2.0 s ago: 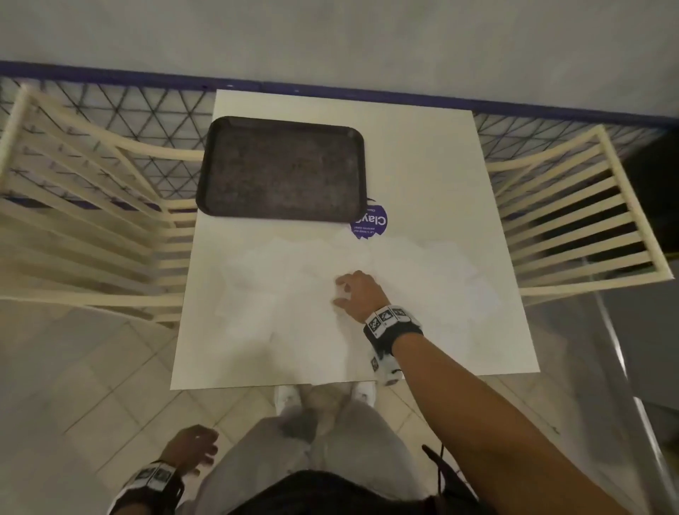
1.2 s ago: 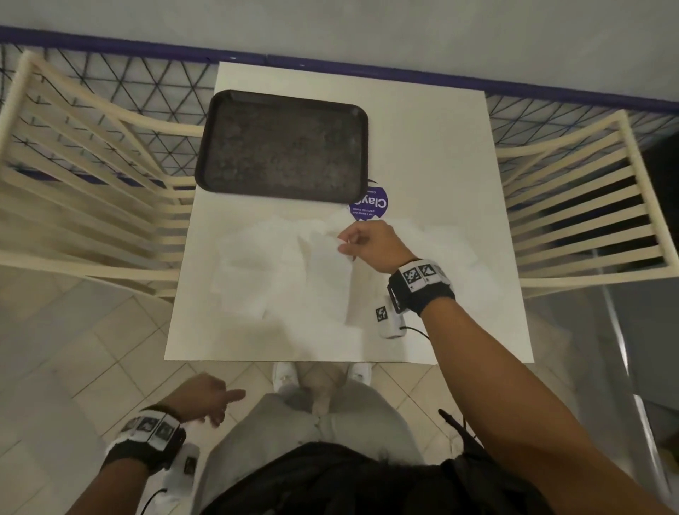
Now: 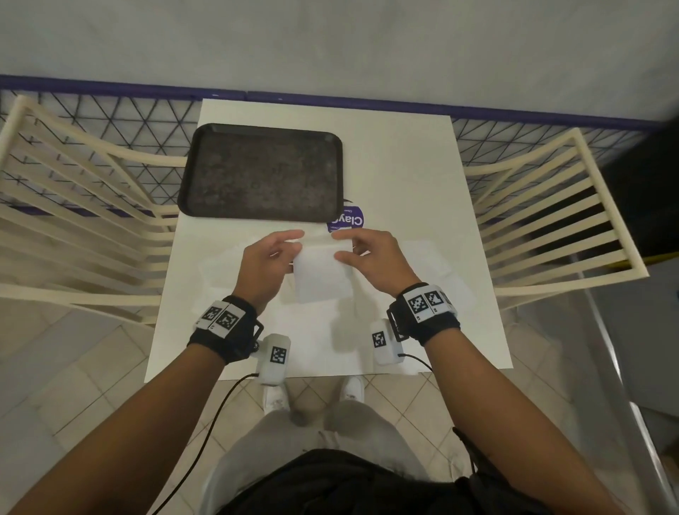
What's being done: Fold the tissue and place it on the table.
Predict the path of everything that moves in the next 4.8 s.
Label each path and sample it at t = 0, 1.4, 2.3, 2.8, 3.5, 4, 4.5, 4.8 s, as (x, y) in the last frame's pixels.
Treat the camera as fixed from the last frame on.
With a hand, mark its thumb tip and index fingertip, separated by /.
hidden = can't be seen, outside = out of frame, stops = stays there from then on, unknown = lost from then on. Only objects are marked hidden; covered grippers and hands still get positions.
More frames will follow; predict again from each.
white paper tissue: (323, 271) (312, 262) (375, 223) (383, 219) stops
white paper tissue: hidden hidden hidden hidden (354, 297) (354, 297) (353, 292) (349, 282)
left hand: (297, 245)/(301, 235) (289, 237)/(288, 254) (340, 262)/(341, 271) (335, 300)/(338, 306) (335, 291)/(338, 282) (325, 301)/(330, 290) (338, 275)/(328, 263) (332, 258)/(328, 257)
right hand: (337, 254)/(335, 237) (332, 234)/(330, 234) (395, 220)/(397, 223) (398, 216)/(399, 219) (376, 268)/(379, 252) (378, 270)/(376, 267) (377, 259)/(373, 257) (372, 255)/(371, 255)

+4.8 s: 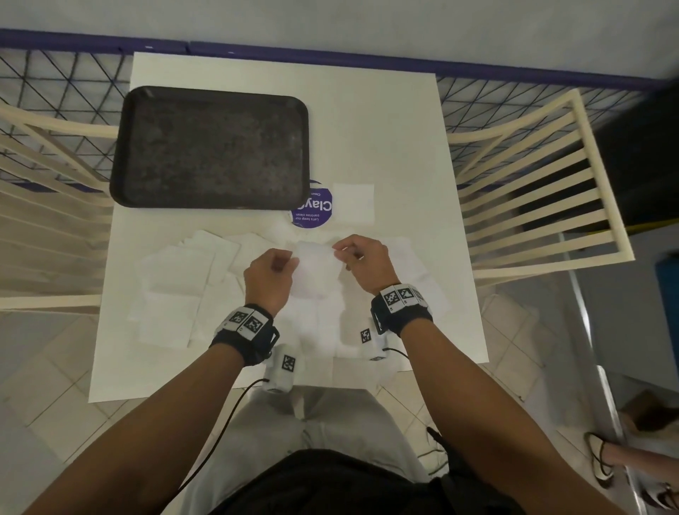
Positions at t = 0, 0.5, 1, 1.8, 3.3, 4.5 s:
white paper tissue: (316, 280) (303, 258) (300, 233) (300, 258) (308, 229) (357, 201)
left hand: (294, 257)/(289, 256) (278, 237)/(277, 237) (289, 244)/(291, 236) (289, 240)/(290, 235) (278, 229)/(277, 225) (318, 282)/(306, 293)
right hand: (340, 252)/(338, 252) (325, 242)/(327, 243) (321, 228)/(324, 222) (311, 242)/(312, 229) (335, 229)/(337, 230) (373, 228)/(376, 219)

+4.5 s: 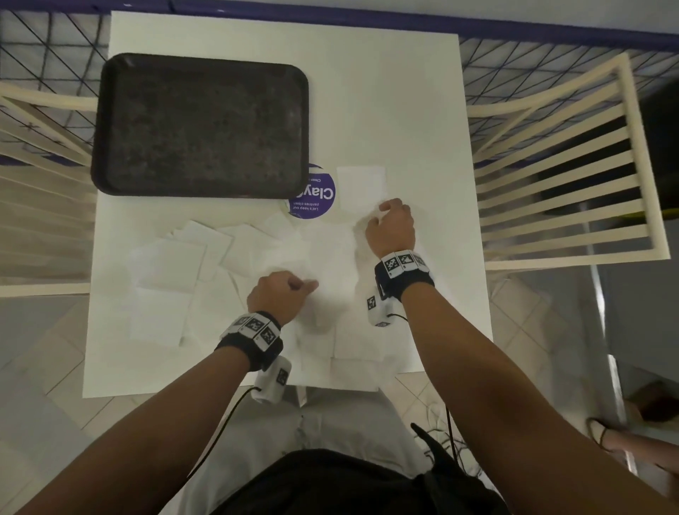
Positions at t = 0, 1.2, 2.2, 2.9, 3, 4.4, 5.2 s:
white paper tissue: hidden (324, 263) (291, 268) (290, 273) (289, 274) (283, 253) (357, 190)
left hand: (315, 280)/(303, 290) (304, 262)/(291, 253) (264, 243)/(267, 235) (271, 241)/(275, 243) (268, 239)/(271, 242) (252, 232)/(252, 242) (277, 290)/(282, 295)
right hand: (377, 220)/(381, 210) (342, 255)/(348, 254) (314, 245)/(315, 235) (286, 239)/(290, 240) (282, 240)/(286, 240) (303, 240)/(309, 236) (375, 193)/(379, 198)

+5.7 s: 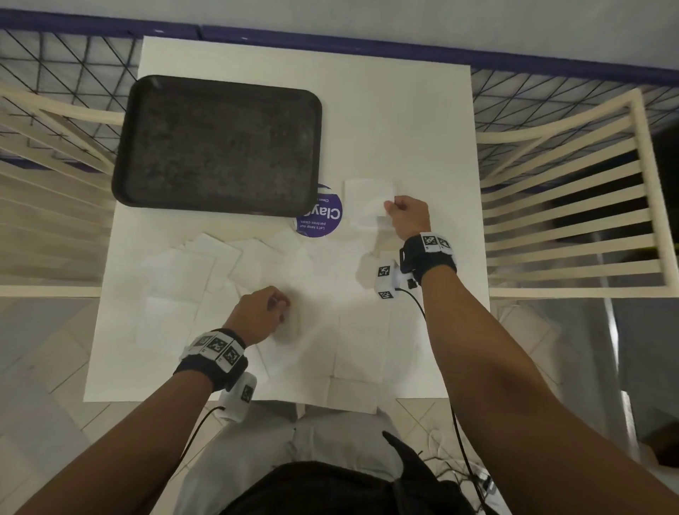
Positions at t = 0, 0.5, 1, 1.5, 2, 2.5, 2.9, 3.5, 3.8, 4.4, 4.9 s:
white paper tissue: hidden hidden (309, 301) (309, 301) (300, 311) (298, 285) (298, 259) (290, 269) (294, 272) (291, 278) (287, 277)
left hand: (281, 302)/(287, 306) (283, 299)/(287, 303) (293, 295)/(290, 270) (280, 303)/(276, 290) (283, 286)/(280, 285) (270, 257)/(257, 244) (273, 257)/(270, 241) (273, 249)/(273, 238) (272, 252)/(273, 245) (274, 251)/(276, 254) (262, 249)/(265, 249)
right hand: (390, 208)/(400, 215) (389, 214)/(396, 212) (346, 265)/(343, 262) (322, 296)/(326, 287) (300, 289)/(306, 282) (310, 268)/(322, 278) (317, 247)/(322, 251) (302, 258)/(303, 241) (304, 251)/(304, 242) (285, 252)/(291, 252) (313, 247)/(314, 251)

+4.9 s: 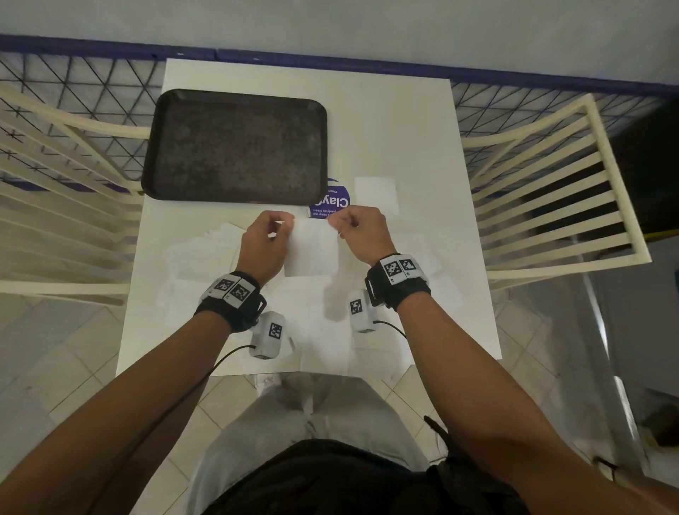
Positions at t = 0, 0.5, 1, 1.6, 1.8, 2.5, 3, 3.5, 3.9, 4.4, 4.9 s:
white paper tissue: (311, 247) (314, 239) (322, 233) (376, 190) stops
white paper tissue: hidden hidden hidden hidden hidden (334, 275) (326, 280) (317, 277) (316, 283) (312, 284) (310, 276)
left hand: (289, 221)/(291, 223) (293, 226)/(285, 242) (298, 220)/(296, 229) (302, 281)/(306, 285) (308, 281)/(300, 284) (317, 280)/(307, 282) (305, 271)/(298, 273) (295, 261)/(284, 255) (303, 278)/(305, 269) (300, 260)/(301, 260) (293, 252)/(297, 255)
right hand: (333, 220)/(333, 223) (333, 212)/(335, 216) (344, 230)/(343, 229) (396, 188)/(396, 187) (397, 190)/(396, 190) (370, 235)/(361, 232) (348, 261)/(343, 263) (337, 265)/(336, 257) (327, 266)/(328, 252) (319, 262)/(322, 255) (325, 251)/(323, 252)

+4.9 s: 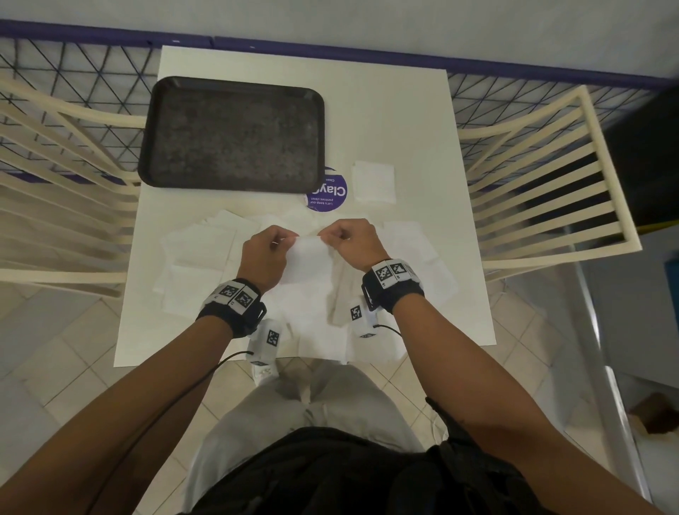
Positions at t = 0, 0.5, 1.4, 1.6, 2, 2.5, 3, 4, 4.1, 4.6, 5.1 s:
white paper tissue: (308, 261) (311, 245) (371, 179) (376, 174) (375, 181) stops
white paper tissue: hidden hidden hidden hidden hidden (316, 267) (301, 276) (304, 251) (303, 246) (300, 261) (298, 261)
left hand: (291, 237)/(295, 241) (297, 250)/(282, 267) (294, 249)/(301, 252) (293, 251)/(300, 252) (295, 249)/(302, 251) (284, 256)/(291, 253) (278, 264)/(271, 255) (285, 241)/(287, 244) (282, 242)/(287, 238) (273, 247)/(290, 242) (289, 240)/(291, 238)
right hand: (323, 237)/(321, 238) (329, 224)/(328, 224) (387, 185)/(392, 189) (392, 182)/(395, 187) (384, 187)/(395, 183) (348, 232)/(339, 233) (317, 265)/(324, 259) (323, 240)/(327, 235) (325, 242)/(325, 237) (330, 242)/(314, 241) (297, 237)/(300, 235)

